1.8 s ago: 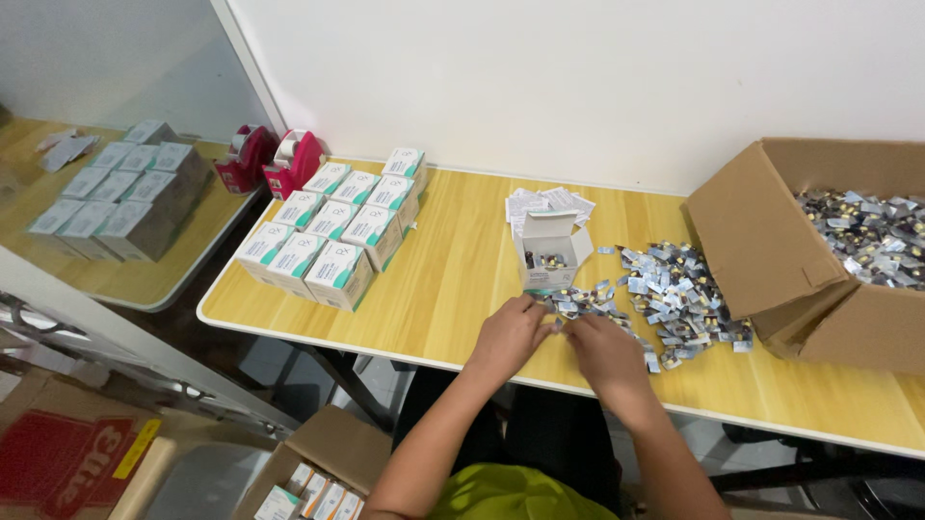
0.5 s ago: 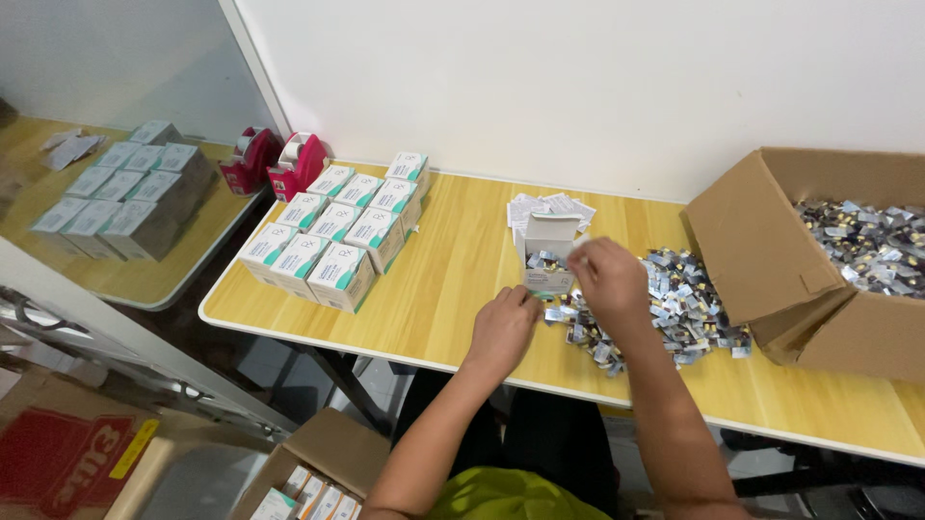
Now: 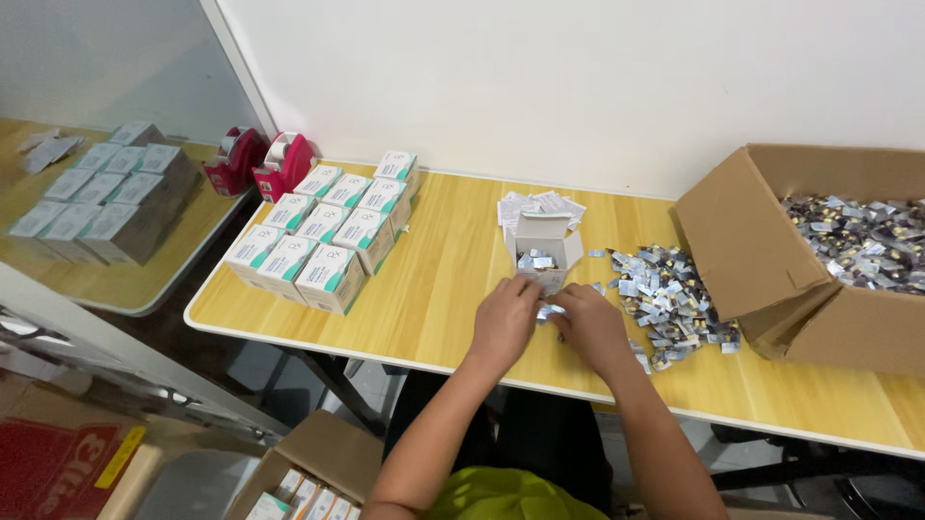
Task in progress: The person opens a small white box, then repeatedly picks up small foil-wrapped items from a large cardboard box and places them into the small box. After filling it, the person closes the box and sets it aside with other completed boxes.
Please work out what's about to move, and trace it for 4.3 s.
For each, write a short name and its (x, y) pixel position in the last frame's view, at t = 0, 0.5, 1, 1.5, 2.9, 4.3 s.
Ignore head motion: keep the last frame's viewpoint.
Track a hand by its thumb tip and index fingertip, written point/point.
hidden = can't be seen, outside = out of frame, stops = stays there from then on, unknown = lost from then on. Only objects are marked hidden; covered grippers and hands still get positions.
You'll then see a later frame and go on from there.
left hand: (533, 303)/(539, 290) (552, 281)/(553, 272) (539, 310)/(538, 305) (544, 297)/(542, 289) (534, 305)/(536, 301) (539, 261)/(537, 259)
right hand: (554, 317)/(549, 303) (575, 267)/(576, 256) (563, 331)/(565, 325) (566, 272)/(564, 259) (567, 328)/(558, 323) (562, 312)/(563, 307)

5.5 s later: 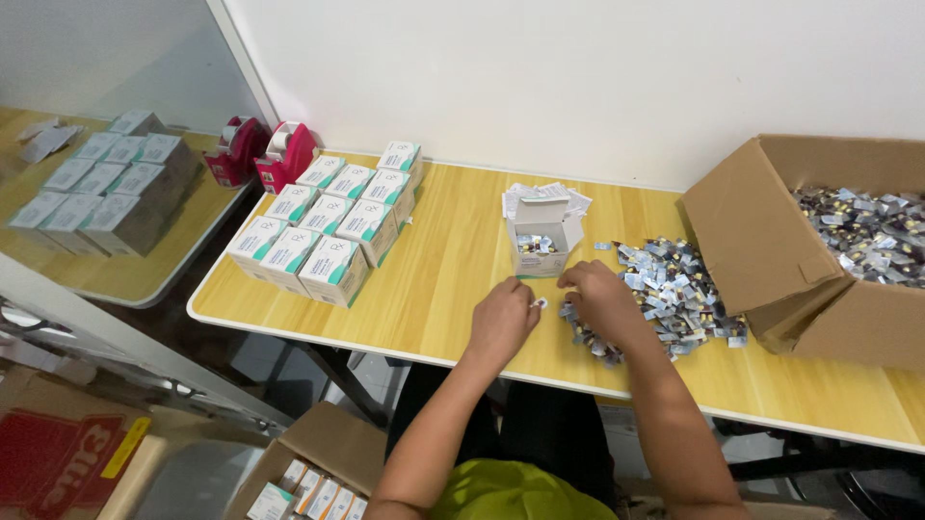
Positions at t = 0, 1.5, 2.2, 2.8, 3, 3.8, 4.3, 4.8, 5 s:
small open white box: (541, 243) (564, 264) stops
small foil-wrapped item: hidden hidden hidden hidden hidden hidden hidden (593, 316) (584, 280)
left hand: (539, 305)/(529, 302) (549, 284)/(554, 270) (548, 311)/(552, 302) (562, 334)/(559, 328) (555, 318)/(554, 307) (584, 342)/(580, 327) (584, 330)/(581, 326) (579, 324)/(578, 321) (565, 284)/(566, 278)
right hand: (570, 298)/(563, 285) (586, 271)/(587, 263) (574, 344)/(570, 337) (590, 331)/(590, 326) (585, 344)/(579, 334) (615, 316)/(613, 303) (603, 348)/(602, 338) (611, 337)/(607, 330) (623, 300)/(622, 296)

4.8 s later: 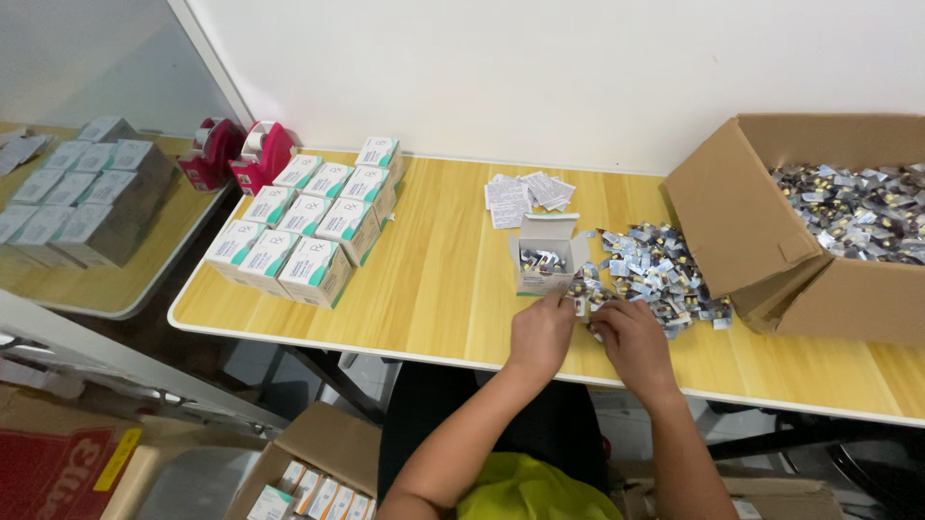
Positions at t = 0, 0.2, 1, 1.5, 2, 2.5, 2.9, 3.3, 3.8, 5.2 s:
small foil-wrapped item: (581, 306) (569, 271) hidden hidden hidden hidden hidden hidden hidden hidden
small foil-wrapped item: hidden hidden hidden hidden hidden hidden (624, 361) (575, 266) hidden hidden
left hand: (568, 315)/(567, 312) (551, 276)/(551, 270) (536, 329)/(531, 319) (551, 276)/(556, 262) (551, 311)/(551, 294) (627, 382)/(627, 356) (610, 360)/(603, 352) (543, 285)/(534, 279) (594, 335)/(586, 326) (601, 335)/(597, 326)
right hand: (599, 327)/(595, 320) (609, 289)/(607, 285) (584, 331)/(582, 323) (582, 278)/(584, 270) (589, 295)/(589, 288) (652, 341)/(652, 323) (626, 355)/(626, 348) (584, 262)/(582, 257) (611, 344)/(616, 334) (630, 354)/(637, 344)

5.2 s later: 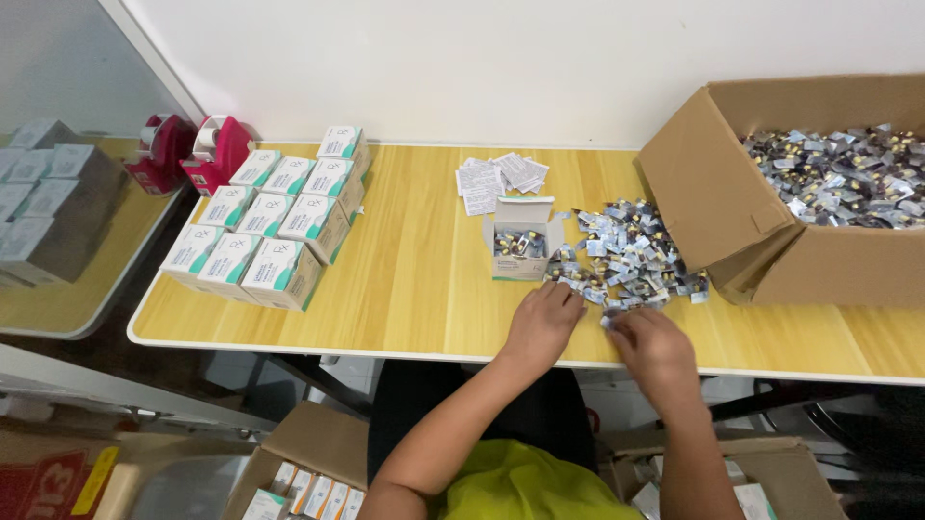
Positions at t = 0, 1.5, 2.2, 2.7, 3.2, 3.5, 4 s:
left hand: (581, 317)/(576, 307) (554, 317)/(549, 307) (568, 313)/(556, 299) (546, 305)/(549, 302) (561, 296)/(561, 291) (564, 312)/(557, 308) (519, 260)/(521, 240)
right hand: (611, 333)/(617, 323) (578, 321)/(576, 306) (575, 266)/(575, 257) (578, 274)/(583, 267) (586, 305)/(589, 290) (590, 305)/(592, 295) (598, 274)/(598, 263)

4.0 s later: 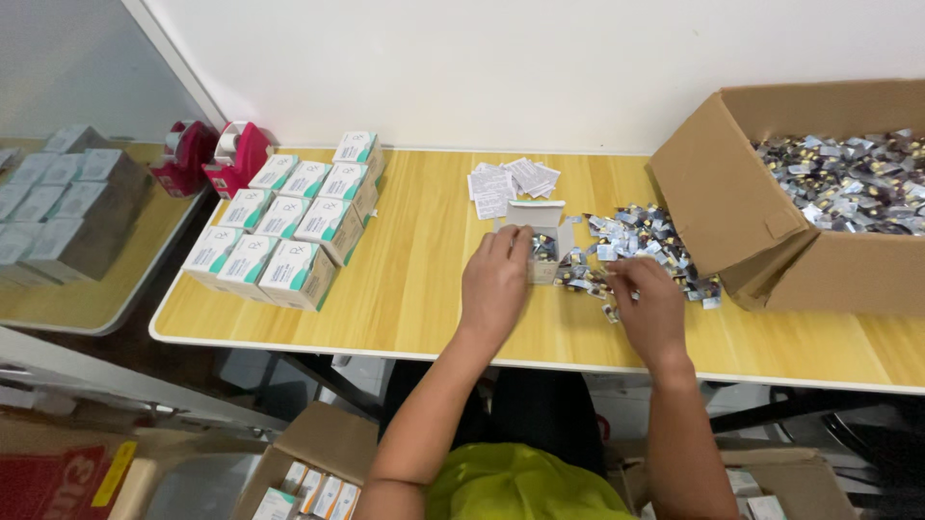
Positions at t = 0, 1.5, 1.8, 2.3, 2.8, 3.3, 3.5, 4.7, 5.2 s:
left hand: (528, 263)/(531, 243) (551, 280)/(552, 270) (553, 297)/(558, 282) (569, 305)/(568, 301) (538, 272)/(539, 265) (571, 295)/(570, 289) (566, 305)/(565, 298) (559, 285)/(570, 270) (566, 303)/(568, 285)
right hand: (607, 279)/(607, 268) (579, 296)/(577, 284) (589, 274)/(591, 269) (602, 302)/(604, 297) (565, 310)/(568, 302) (586, 277)/(587, 270) (580, 303)/(582, 298) (588, 259)/(596, 248) (585, 271)/(586, 260)

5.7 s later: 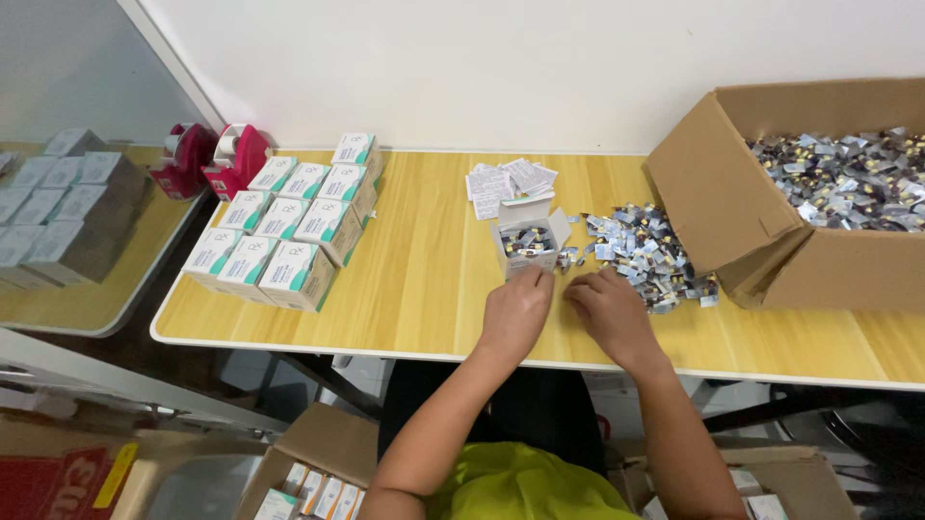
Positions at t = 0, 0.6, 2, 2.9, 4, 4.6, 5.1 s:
left hand: (540, 297)/(540, 293) (517, 247)/(520, 227) (561, 291)/(563, 277) (543, 270)/(547, 249) (522, 257)/(521, 251) (550, 298)/(550, 287) (574, 281)/(566, 255)
right hand: (573, 303)/(567, 294) (603, 267)/(599, 256) (583, 282)/(576, 277) (572, 299)/(572, 290) (610, 286)/(604, 275) (580, 230)/(583, 223) (566, 243)/(564, 242)

